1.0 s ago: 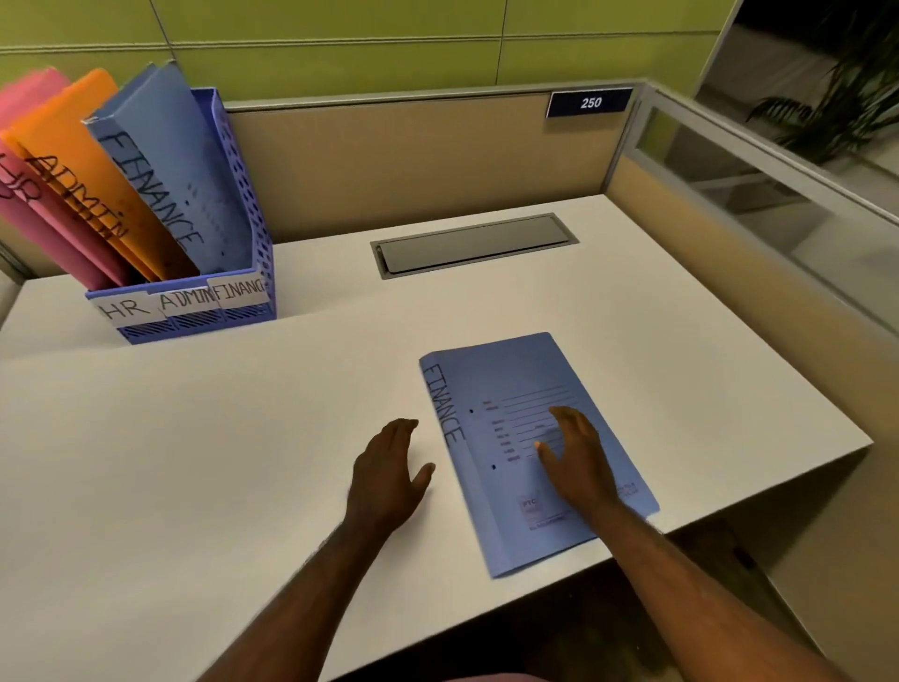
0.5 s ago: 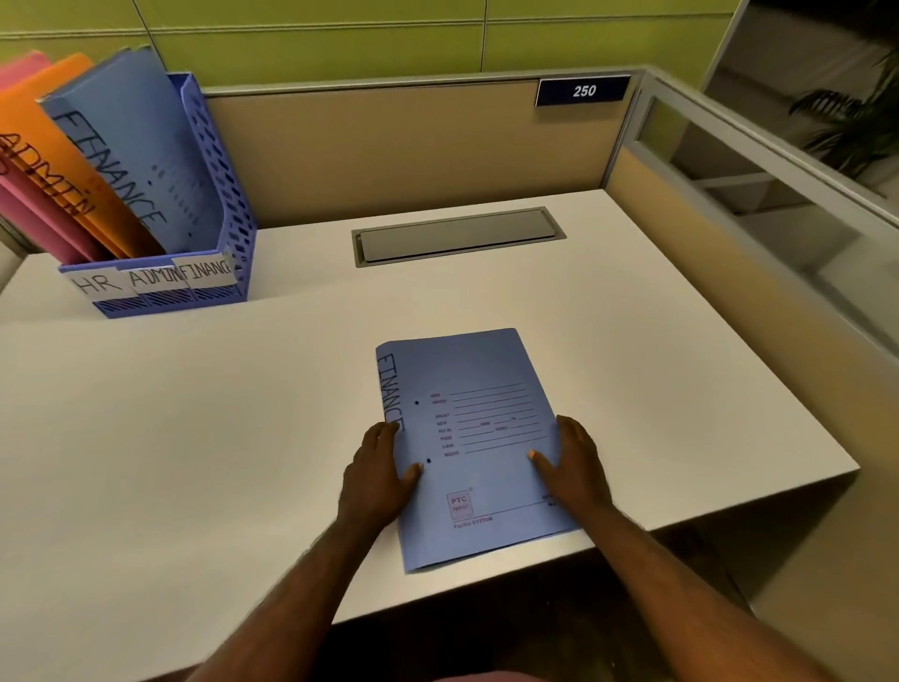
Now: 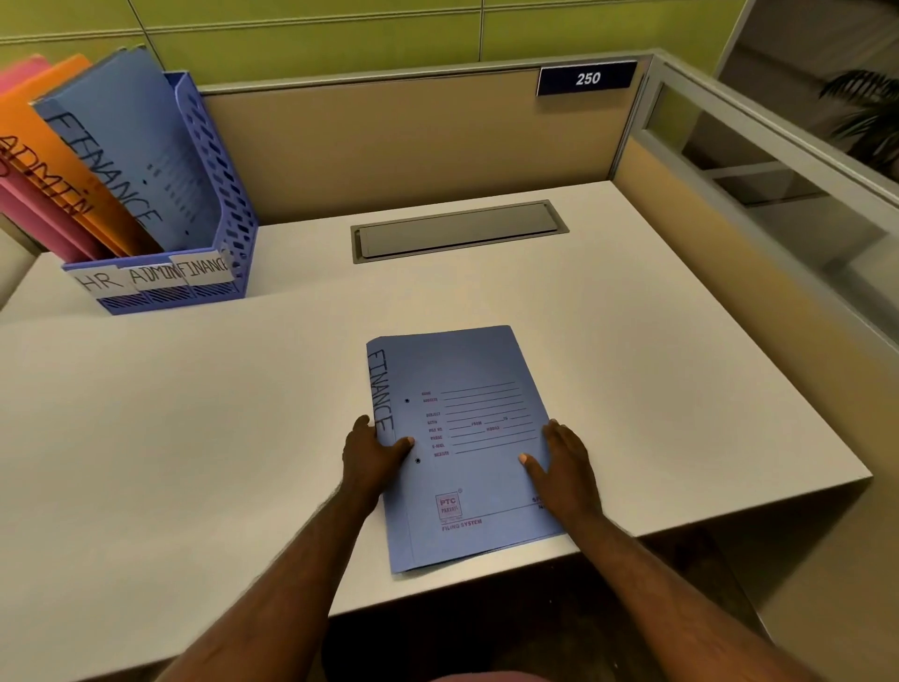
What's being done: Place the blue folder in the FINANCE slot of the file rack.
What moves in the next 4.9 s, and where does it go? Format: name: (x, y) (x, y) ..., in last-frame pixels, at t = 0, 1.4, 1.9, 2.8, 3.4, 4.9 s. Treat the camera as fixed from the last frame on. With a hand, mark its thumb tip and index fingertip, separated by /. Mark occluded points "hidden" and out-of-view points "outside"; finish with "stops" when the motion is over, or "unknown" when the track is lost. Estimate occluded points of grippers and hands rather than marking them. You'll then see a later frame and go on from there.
blue FINANCE folder: (462, 442) (217, 261) (120, 203) outside (21, 46) (136, 148)
left hand: (412, 437)/(383, 424) (111, 275)/(109, 247) (19, 248)/(18, 217) outside (64, 104)/(13, 75) (180, 214)/(133, 185)
right hand: (524, 454)/(549, 423) (290, 279)/(310, 250) (194, 221)/(243, 175) outside (42, 16)/outside (130, 176)/(92, 62)

